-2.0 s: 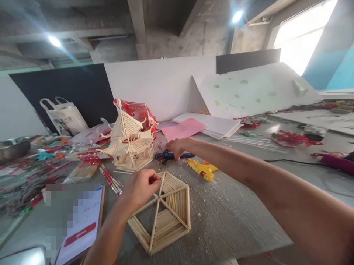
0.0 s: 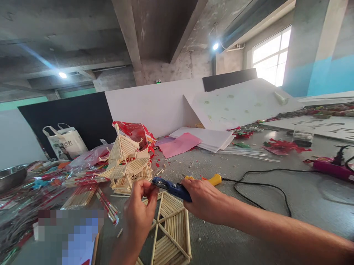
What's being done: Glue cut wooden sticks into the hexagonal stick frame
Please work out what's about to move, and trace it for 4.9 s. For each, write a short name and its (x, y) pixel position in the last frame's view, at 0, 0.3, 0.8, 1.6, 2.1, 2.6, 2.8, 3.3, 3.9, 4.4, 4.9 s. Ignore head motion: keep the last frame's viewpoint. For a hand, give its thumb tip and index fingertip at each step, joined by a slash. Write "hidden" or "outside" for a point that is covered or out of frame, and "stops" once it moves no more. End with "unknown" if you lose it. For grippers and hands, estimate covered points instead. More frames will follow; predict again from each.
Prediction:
blue-handled cutters: (174, 188) (173, 189) (171, 189) (169, 188) (169, 189) (169, 189) (169, 189) (169, 188) (168, 187) (165, 188) (162, 186)
short cut wooden stick: (153, 185) (152, 185) (150, 185) (150, 184) (150, 185) (150, 185) (150, 184) (150, 184) (150, 183) (146, 182) (144, 181)
left hand: (156, 188)/(150, 187) (154, 187)/(148, 188) (154, 188)/(147, 190) (152, 187)/(146, 190) (152, 186)/(146, 190) (152, 186)/(147, 190) (151, 187)/(146, 190) (152, 186)/(147, 190) (151, 186)/(147, 189) (147, 184)/(143, 191) (147, 184)/(141, 192)
right hand: (189, 201)/(186, 197) (189, 200)/(186, 197) (187, 202)/(184, 198) (183, 201)/(182, 197) (183, 202)/(182, 198) (183, 202)/(182, 198) (183, 201)/(182, 197) (183, 200)/(182, 197) (180, 198)/(181, 194) (177, 200)/(178, 201) (175, 199)/(176, 200)

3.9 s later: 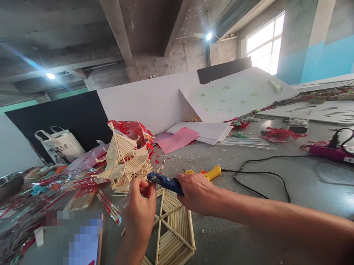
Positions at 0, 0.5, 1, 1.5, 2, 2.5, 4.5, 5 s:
blue-handled cutters: (168, 183) (165, 184) (162, 183) (162, 178) (163, 177) (160, 177) (158, 175) (157, 174)
short cut wooden stick: (149, 181) (146, 180) (143, 179) (143, 177) (142, 177) (141, 177) (138, 176) (137, 176)
left hand: (151, 184)/(147, 187) (147, 182)/(143, 189) (146, 181)/(141, 191) (145, 178)/(140, 185) unknown
right hand: (181, 193)/(182, 189) (178, 195)/(179, 196) (175, 195)/(177, 195) (171, 186)/(173, 184) (160, 190)/(175, 191) (164, 191)/(170, 189) (165, 188)/(169, 185) (163, 187)/(167, 185)

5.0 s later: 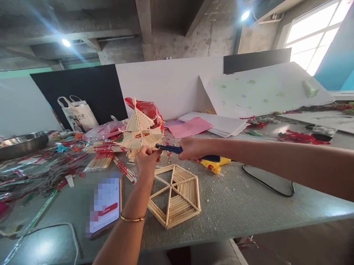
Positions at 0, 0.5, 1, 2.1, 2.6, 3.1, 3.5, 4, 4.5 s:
blue-handled cutters: (177, 149) (175, 143) (186, 144) (195, 145) stops
yellow hot glue gun: (212, 164) (212, 164) (212, 164) (212, 164) (212, 164) (215, 159) (215, 151) (220, 165) (219, 165)
short cut wooden stick: (157, 149) (160, 149) (175, 170) (176, 191) (177, 192) (179, 181) (175, 172) (176, 169) (177, 170)
left hand: (160, 150)/(151, 156) (161, 146)/(155, 151) (177, 172)/(175, 173) (175, 193)/(174, 197) (175, 193)/(174, 198) (180, 179)/(178, 186) (177, 174)/(175, 173) stops
right hand: (181, 161)/(184, 160) (177, 151)/(184, 151) (188, 152)/(191, 145) (199, 158)/(198, 152) (219, 163)/(202, 157) (220, 167)/(213, 164) (213, 162)/(208, 158) (211, 179)/(210, 178) (210, 179)/(212, 180)

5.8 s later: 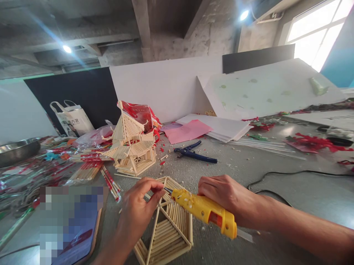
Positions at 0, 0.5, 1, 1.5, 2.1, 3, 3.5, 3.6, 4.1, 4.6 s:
yellow hot glue gun: (205, 211) (205, 211) (205, 189) (209, 204) (208, 205) (210, 206) (208, 205) (207, 195) (206, 161) (206, 163)
short cut wooden stick: (164, 188) (164, 189) (157, 183) (162, 169) (164, 169) (167, 190) (168, 190) (168, 186) (163, 206) (164, 215)
left hand: (162, 190)/(163, 190) (163, 191)/(163, 190) (161, 186)/(158, 185) (161, 171)/(161, 171) (164, 172)/(164, 170) (162, 170)/(161, 171) (163, 172)/(163, 173) (162, 172)/(161, 173) (163, 210)/(161, 213) (160, 216)/(159, 224)
right hand: (203, 204)/(207, 207) (204, 204)/(210, 209) (205, 187)/(208, 189) (207, 196)/(207, 195) (207, 196)/(207, 196) (209, 193)/(209, 196) (207, 194)/(209, 196) (207, 188)/(210, 190) (213, 164)/(215, 165) (205, 167)/(213, 167)

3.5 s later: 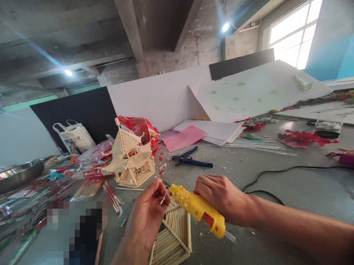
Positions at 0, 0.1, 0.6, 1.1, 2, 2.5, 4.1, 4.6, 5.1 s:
yellow hot glue gun: (198, 209) (198, 199) (200, 166) stops
short cut wooden stick: (163, 199) (163, 195) (160, 215) (162, 225) stops
left hand: (158, 182)/(157, 182) (157, 182)/(156, 183) (160, 219)/(159, 222) (158, 226)/(158, 234) (161, 226)/(158, 232) (159, 223)/(156, 230) (158, 224)/(156, 234) (158, 224)/(156, 234) unknown
right hand: (197, 198)/(201, 200) (198, 192)/(201, 194) (206, 169)/(209, 169) (200, 173)/(208, 172) (198, 176)/(207, 173) stops

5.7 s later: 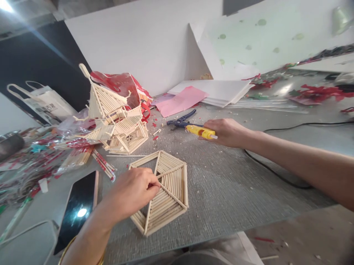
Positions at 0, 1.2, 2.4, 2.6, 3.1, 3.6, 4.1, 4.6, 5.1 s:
yellow hot glue gun: (201, 132) (201, 133) (206, 123) (204, 128) (203, 150) stops
short cut wooden stick: (160, 185) (160, 186) (154, 182) (154, 182) hidden hidden hidden hidden hidden
short cut wooden stick: hidden hidden hidden hidden hidden hidden (157, 170) (161, 181) (161, 185)
left hand: (156, 186)/(157, 192) (157, 187)/(154, 194) (141, 154)/(143, 154) (139, 148)/(140, 145) (164, 127)/(160, 124) (169, 122)/(165, 120) (158, 171)/(157, 171) (160, 184)/(159, 187) (159, 189)/(159, 191)
right hand: (203, 137)/(208, 135) (205, 138)/(207, 135) (206, 128)/(213, 127) (206, 134)/(210, 132) (213, 152)/(209, 148) (217, 153)/(209, 150) (215, 152)/(209, 150) stops

